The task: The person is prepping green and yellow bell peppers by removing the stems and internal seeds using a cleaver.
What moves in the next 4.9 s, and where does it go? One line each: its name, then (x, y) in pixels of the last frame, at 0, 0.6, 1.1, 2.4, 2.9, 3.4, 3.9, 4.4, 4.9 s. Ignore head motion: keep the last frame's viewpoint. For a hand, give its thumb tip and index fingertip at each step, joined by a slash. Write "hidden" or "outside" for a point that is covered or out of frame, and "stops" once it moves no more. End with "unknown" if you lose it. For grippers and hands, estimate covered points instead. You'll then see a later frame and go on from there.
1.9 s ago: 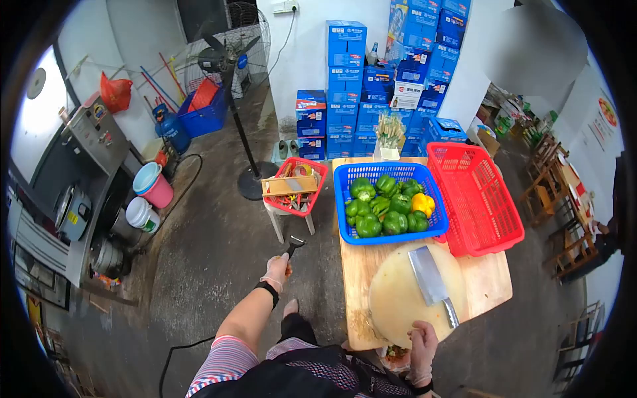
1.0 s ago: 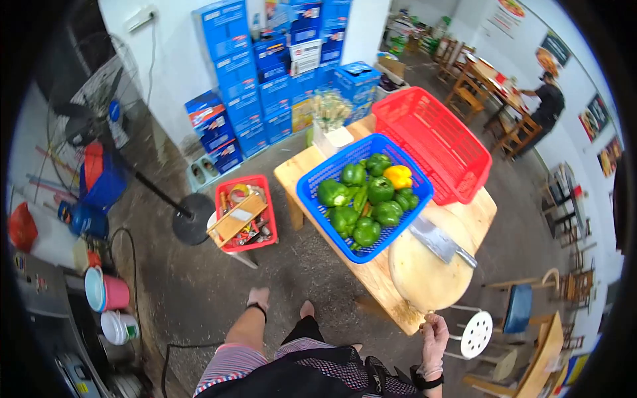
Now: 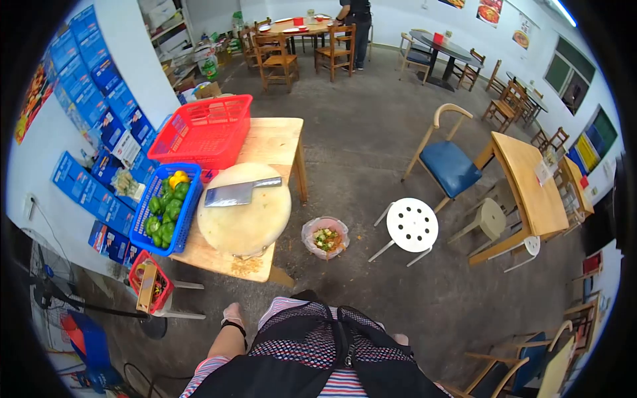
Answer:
wooden chair with blue seat: (449, 164) (449, 164) (449, 164) (449, 164) (449, 164) (449, 164) (447, 161) (430, 157) (383, 140)
white round stool with holes: (411, 225) (411, 225) (411, 225) (413, 210) (435, 205) (438, 196) hidden hidden hidden
left hand: (238, 305)/(239, 307) (284, 296)/(282, 297) (297, 280)/(294, 280) (314, 284)/(307, 285) (310, 276)/(304, 277) (318, 261)/(312, 263) (341, 222)/(338, 224) (358, 217)/(356, 221) (354, 255)/(356, 259)
right hand: (386, 341)/(389, 341) (415, 273)/(413, 270) (409, 230)/(407, 232) (424, 201)/(422, 203) (432, 214)/(429, 217) (440, 152)/(439, 150) (432, 132)/(435, 134) (417, 140)/(418, 140) (379, 152)/(377, 146)

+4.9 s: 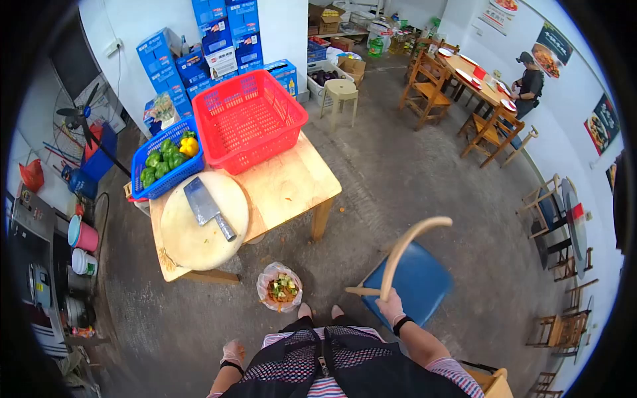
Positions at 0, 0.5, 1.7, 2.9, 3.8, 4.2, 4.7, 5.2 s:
wooden chair with blue seat: (408, 282) (395, 269) (355, 277) (349, 290) (381, 293) (383, 288) (402, 279) (404, 290)
left hand: (244, 337)/(245, 340) (252, 358)/(255, 359) (256, 389)/(254, 392) (240, 383)/(242, 386) (356, 354)/(352, 353) (372, 333)/(374, 333) (389, 331)/(383, 335) (400, 358)/(396, 362)
right hand: (379, 295)/(386, 287) (433, 323)/(430, 314) (360, 324)/(356, 314) (369, 336)/(366, 332) (474, 298)/(473, 294) (477, 292)/(475, 290) (494, 249)/(493, 250) (475, 220)/(473, 220)

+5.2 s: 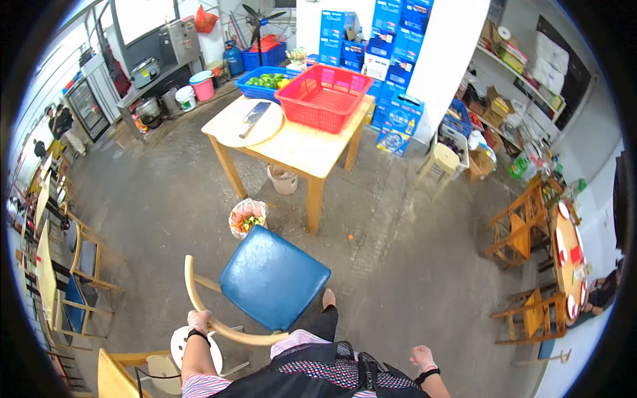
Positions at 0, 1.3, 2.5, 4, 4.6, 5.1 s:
wooden chair with blue seat: (271, 281) (245, 311) (245, 311) hidden hidden hidden
large red plastic basket: (324, 97) (324, 97) (325, 95) (325, 108) (328, 110) (322, 105)
left hand: (209, 311)/(206, 311) (293, 240)/(292, 244) (241, 224)/(243, 229) (236, 194)/(236, 200) (234, 191)/(235, 196) (234, 198)/(234, 204)
right hand: (412, 349)/(412, 347) (402, 199)/(402, 201) (349, 118)/(349, 122) (358, 141)/(366, 136) (363, 141)/(367, 136) (353, 136)/(357, 130)

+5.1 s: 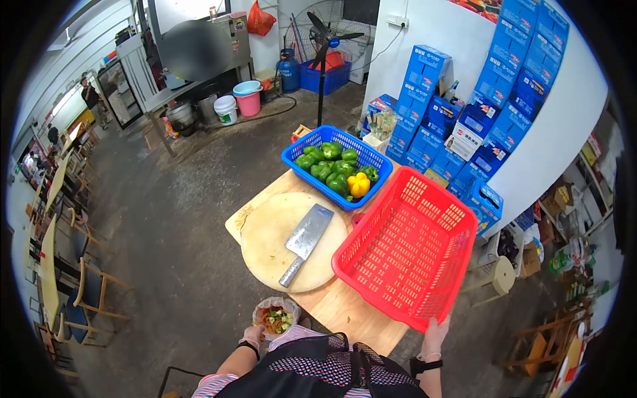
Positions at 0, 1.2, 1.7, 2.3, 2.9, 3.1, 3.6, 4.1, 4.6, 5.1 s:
large red plastic basket: (407, 249) (406, 250) (407, 249) (407, 249) (406, 257) (407, 262) (401, 263) stops
steel cleaver: (308, 238) (307, 235) (318, 233) (320, 225) stops
left hand: (263, 325)/(263, 328) (290, 284)/(280, 279) (313, 284)/(303, 283) (348, 200)/(350, 205) (353, 211)/(351, 211) (351, 260)/(347, 238) (330, 273)/(327, 252) (321, 290)/(309, 270) (318, 281)/(303, 267) (240, 322)/(235, 320)
right hand: (432, 316)/(440, 305) (432, 316)/(438, 308) (433, 317)/(439, 310) (434, 318)/(441, 310) (425, 330)/(433, 322) (424, 335)/(431, 326) stops

